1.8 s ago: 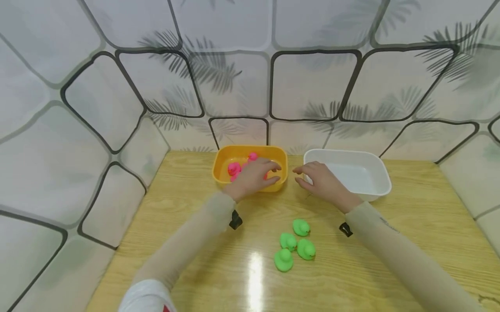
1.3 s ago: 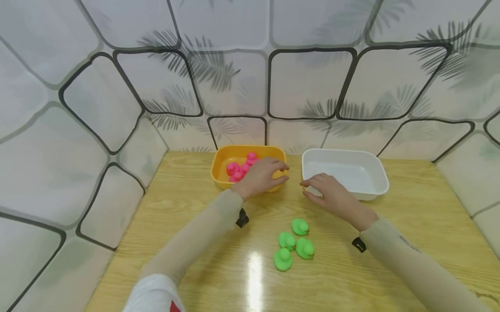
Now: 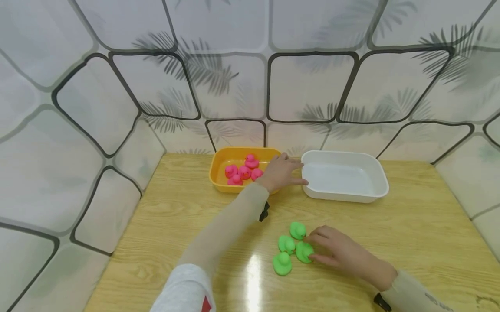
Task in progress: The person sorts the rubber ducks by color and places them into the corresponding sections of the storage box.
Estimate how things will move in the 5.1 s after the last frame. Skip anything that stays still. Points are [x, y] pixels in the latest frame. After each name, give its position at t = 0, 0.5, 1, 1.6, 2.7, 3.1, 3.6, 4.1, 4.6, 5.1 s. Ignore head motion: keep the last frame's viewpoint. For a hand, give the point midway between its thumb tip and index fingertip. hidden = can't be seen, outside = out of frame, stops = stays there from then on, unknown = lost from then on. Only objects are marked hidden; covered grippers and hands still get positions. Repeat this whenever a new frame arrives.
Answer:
green rubber duck: [304, 252] [305, 253] [320, 241] [333, 187] [329, 166] [328, 167] [324, 173] stops
right hand: [305, 250] [306, 256] [320, 241] [335, 189] [329, 165] [328, 166] [329, 168] [328, 187] [313, 219] [300, 232]

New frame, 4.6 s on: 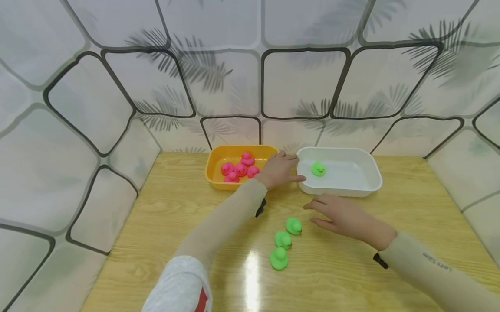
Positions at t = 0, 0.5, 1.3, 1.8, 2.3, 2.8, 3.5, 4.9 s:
green rubber duck: [294, 226] [294, 226] [301, 228] [310, 229] [321, 225] [343, 184] [353, 151] [337, 168]
right hand: [308, 215] [295, 227] [302, 229] [311, 231] [322, 226] [345, 188] [353, 152] [340, 166]

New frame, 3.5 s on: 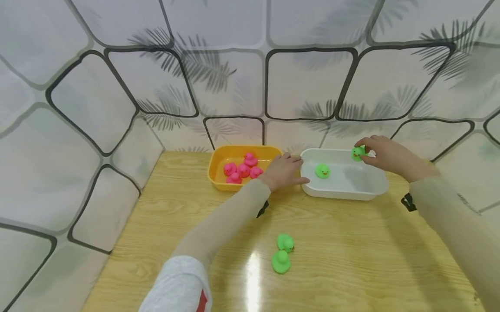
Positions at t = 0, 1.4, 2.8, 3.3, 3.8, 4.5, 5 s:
green rubber duck: [359, 153] [341, 170] stops
green rubber duck: [285, 243] [285, 243] [285, 243] [285, 243] [285, 243] [295, 241] [316, 230]
right hand: [358, 155] [345, 168] [320, 225] [304, 241] [291, 244] [298, 244] [317, 234]

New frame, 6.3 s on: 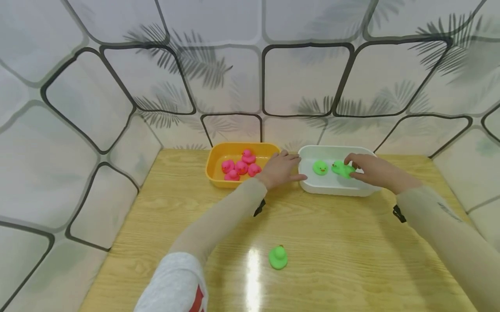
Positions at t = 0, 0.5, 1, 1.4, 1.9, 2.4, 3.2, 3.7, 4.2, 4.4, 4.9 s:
green rubber duck: [347, 171] [345, 179] [347, 182] stops
green rubber duck: [278, 257] [278, 257] [278, 257] [278, 257] [278, 257] [278, 257] [277, 259] [287, 253] [315, 218] [323, 199] [334, 172]
right hand: [347, 172] [345, 176] [342, 175] [329, 191] [309, 215] [290, 235] [276, 257] [288, 251] [316, 217] [325, 199] [336, 172]

